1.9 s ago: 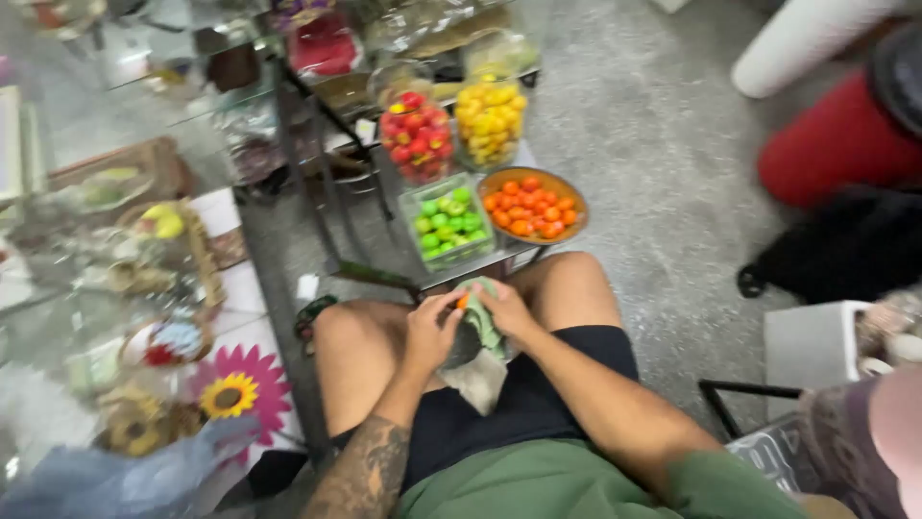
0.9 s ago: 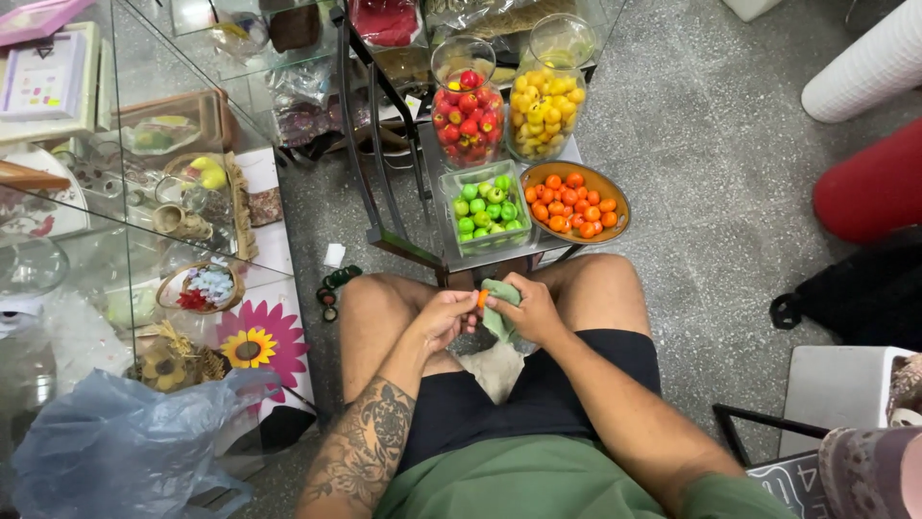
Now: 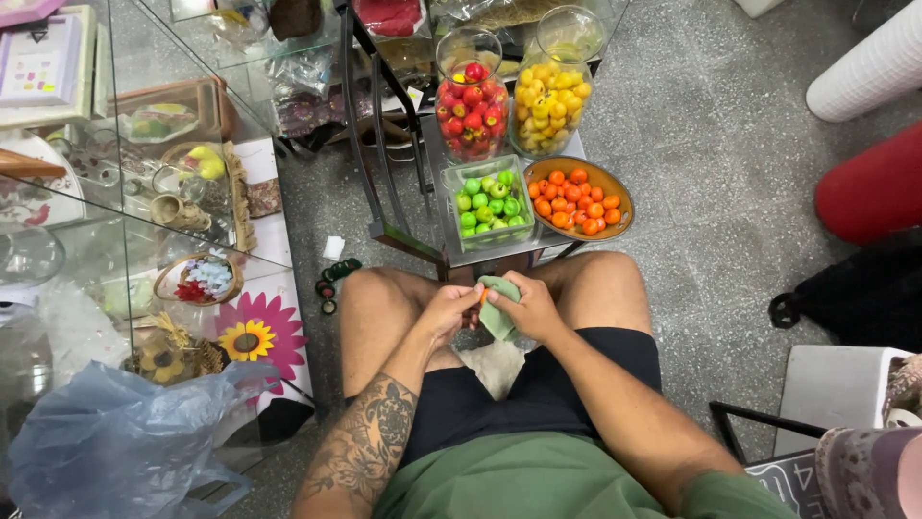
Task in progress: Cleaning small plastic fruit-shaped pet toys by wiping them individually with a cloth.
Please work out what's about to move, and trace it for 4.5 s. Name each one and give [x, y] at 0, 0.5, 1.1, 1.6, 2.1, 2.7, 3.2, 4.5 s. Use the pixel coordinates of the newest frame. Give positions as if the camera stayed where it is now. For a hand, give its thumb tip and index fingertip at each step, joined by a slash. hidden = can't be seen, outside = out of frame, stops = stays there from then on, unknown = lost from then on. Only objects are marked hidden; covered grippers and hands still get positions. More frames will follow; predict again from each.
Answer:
left hand: [482, 285]/[486, 300] [493, 303]/[490, 282] [492, 302]/[492, 280] [494, 301]/[493, 278] [486, 299]/[491, 277] [491, 297]/[491, 285] [484, 280]/[483, 296] [481, 283]/[477, 287]
right hand: [484, 295]/[498, 297] [495, 280]/[494, 284] [490, 283]/[490, 291] [502, 271]/[501, 295] [493, 279]/[488, 292] [500, 276]/[494, 280] [481, 300]/[507, 310] [492, 282]/[494, 279]

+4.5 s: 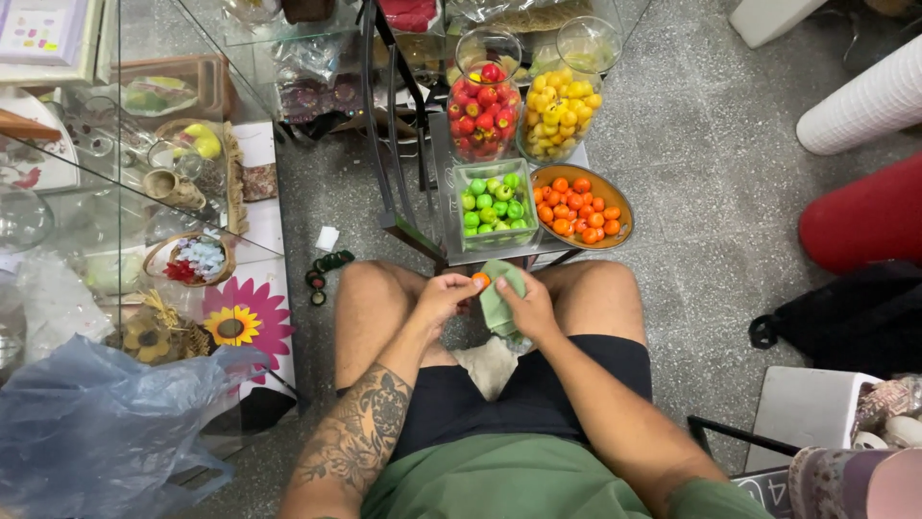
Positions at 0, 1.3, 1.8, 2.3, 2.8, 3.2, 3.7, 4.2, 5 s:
left hand: [481, 282]/[475, 287] [470, 268]/[476, 269] [474, 273]/[472, 265] [487, 296]/[479, 284] [479, 299]/[479, 279] [483, 299]/[486, 277] [484, 300]/[481, 261] [491, 301]/[490, 280] [487, 302]/[494, 282]
right hand: [493, 282]/[494, 279] [505, 289]/[517, 270] [548, 251]/[503, 260] [535, 259]/[504, 274] [486, 293]/[484, 281] [494, 282]/[495, 288] [490, 285]/[493, 301] [486, 287]/[489, 296] [491, 281]/[491, 289]

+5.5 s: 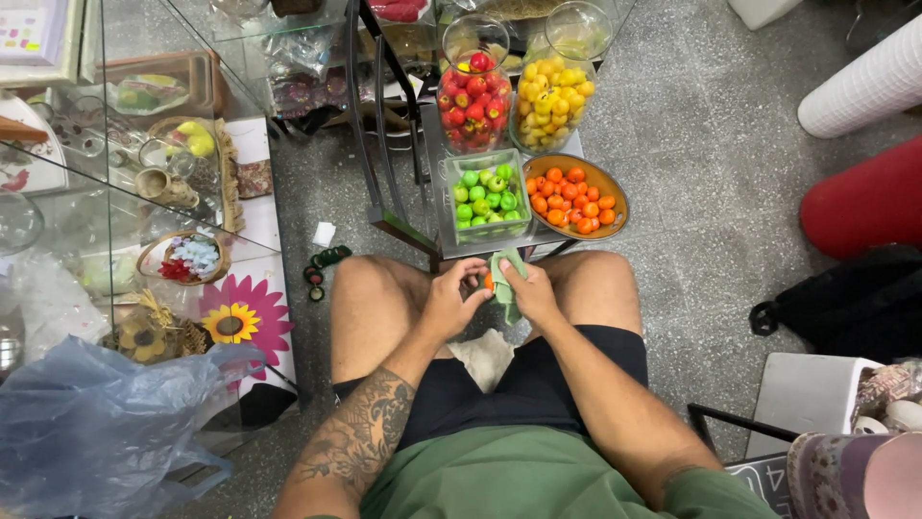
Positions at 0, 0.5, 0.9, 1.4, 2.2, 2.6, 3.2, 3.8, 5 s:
green cloth: [506, 280] [497, 284] [499, 283] [496, 285] [500, 282] [498, 282] [496, 284] [496, 286] [488, 264]
small orange plastic fruit: [488, 283] [487, 283] [486, 284] [485, 282] [483, 280] [482, 274] hidden hidden [475, 268]
left hand: [490, 295]/[483, 264] [482, 294]/[483, 276] [489, 299]/[487, 275] [479, 278]/[486, 268] [489, 296]/[488, 269] [483, 287]/[483, 264] [481, 286]/[485, 265] [482, 295]/[486, 273] [470, 268]/[473, 266]
right hand: [498, 262]/[504, 285] [479, 285]/[490, 287] [489, 271]/[495, 295] [491, 267]/[492, 285] [494, 263]/[494, 283] [493, 261]/[494, 279] [481, 270]/[487, 284] [479, 281]/[490, 289] [484, 278]/[485, 258]

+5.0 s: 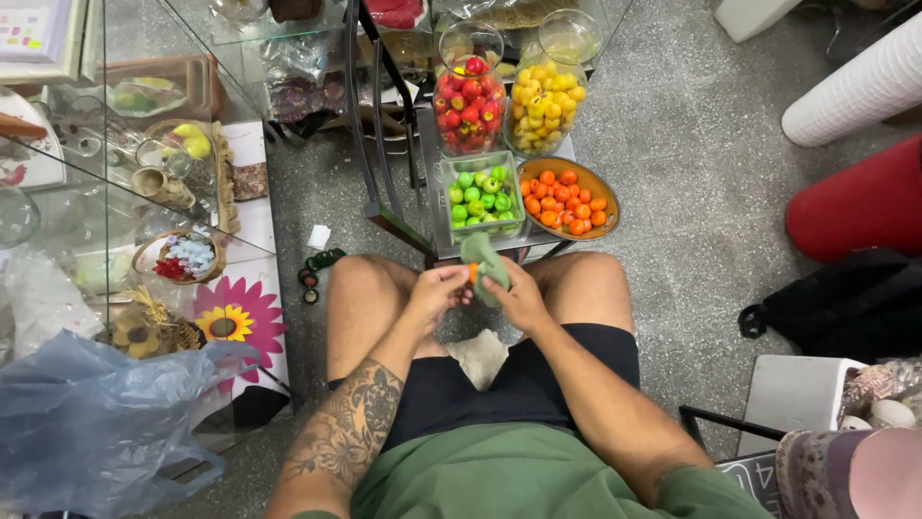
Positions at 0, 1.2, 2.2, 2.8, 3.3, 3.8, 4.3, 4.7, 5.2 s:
right hand: [481, 281]/[483, 261] [477, 287]/[485, 285] [474, 294]/[484, 268] stops

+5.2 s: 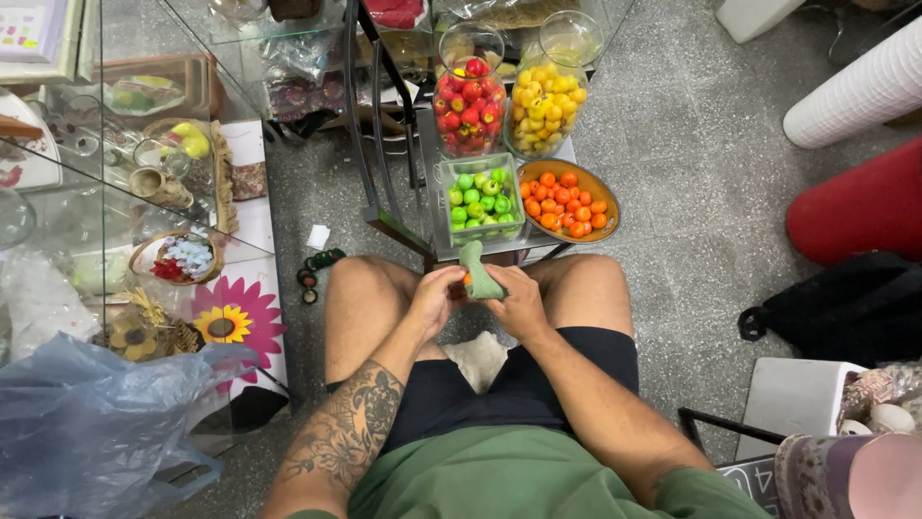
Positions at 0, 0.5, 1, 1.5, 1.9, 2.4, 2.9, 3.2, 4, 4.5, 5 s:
green cloth: [480, 272] [482, 271] [481, 269] [482, 270] [480, 271] [481, 272] [479, 274] [479, 275] [481, 284] [481, 314] [485, 323]
small orange plastic fruit: [467, 280] [469, 275] hidden hidden hidden [468, 275] hidden hidden hidden [479, 235] [558, 184]
left hand: [462, 271]/[465, 269] [464, 266]/[468, 267] [469, 268]/[471, 265] [472, 272]/[472, 269] [469, 269]/[472, 269] [464, 267]/[470, 271] [476, 284]/[473, 282] [475, 282]/[472, 280] [474, 286]/[473, 283] [487, 249]/[473, 225] [556, 196]/[562, 175]
right hand: [473, 296]/[483, 268] [474, 293]/[484, 266] [478, 290]/[485, 265] [476, 289]/[485, 263] [475, 289]/[484, 263] [472, 293]/[484, 260] [472, 295]/[481, 269] [473, 293]/[482, 271] [483, 304]/[489, 286] [480, 329]/[489, 317] [490, 336]/[500, 327]

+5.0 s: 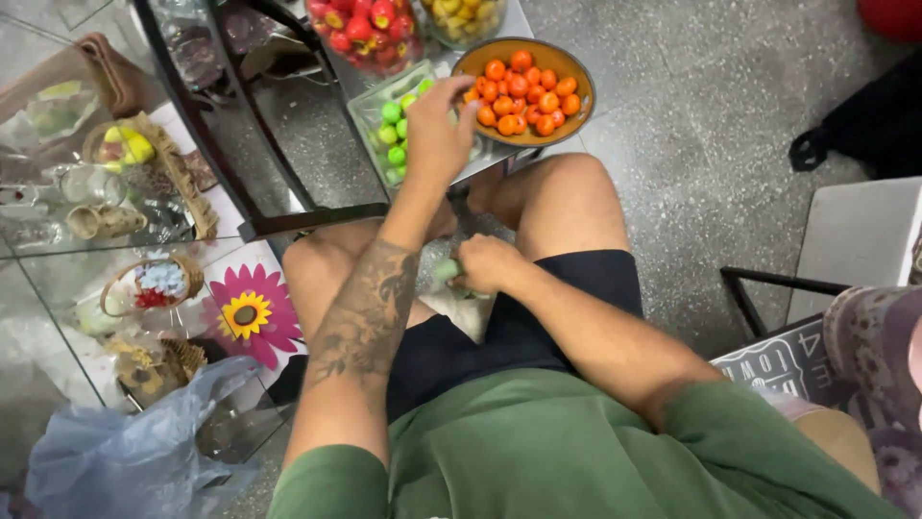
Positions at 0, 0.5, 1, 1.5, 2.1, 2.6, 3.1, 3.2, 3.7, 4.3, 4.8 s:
green cloth: [448, 270] [452, 265] [450, 272] hidden hidden [444, 227] [437, 254] [435, 262] [440, 249] [431, 252] [420, 266]
small orange plastic fruit: [470, 95] [492, 85] [512, 76] hidden hidden hidden hidden hidden hidden hidden hidden
left hand: [472, 111]/[470, 82] [449, 100]/[451, 87] [515, 91]/[504, 62] [550, 75]/[550, 78] [541, 69]/[544, 48] [412, 262]/[388, 239] [414, 261]/[401, 238] [414, 267]/[404, 241] [414, 268]/[419, 245] [414, 265]/[415, 249] [417, 255]/[408, 240]
right hand: [456, 283]/[467, 269] [468, 278]/[470, 264] [466, 282]/[467, 267] [463, 265]/[469, 270] [466, 267]/[473, 259] [462, 249]/[450, 204] [437, 245]/[433, 218] [432, 249]/[429, 213] [427, 266]/[432, 218] [417, 243]/[428, 241] [402, 248]/[423, 269]

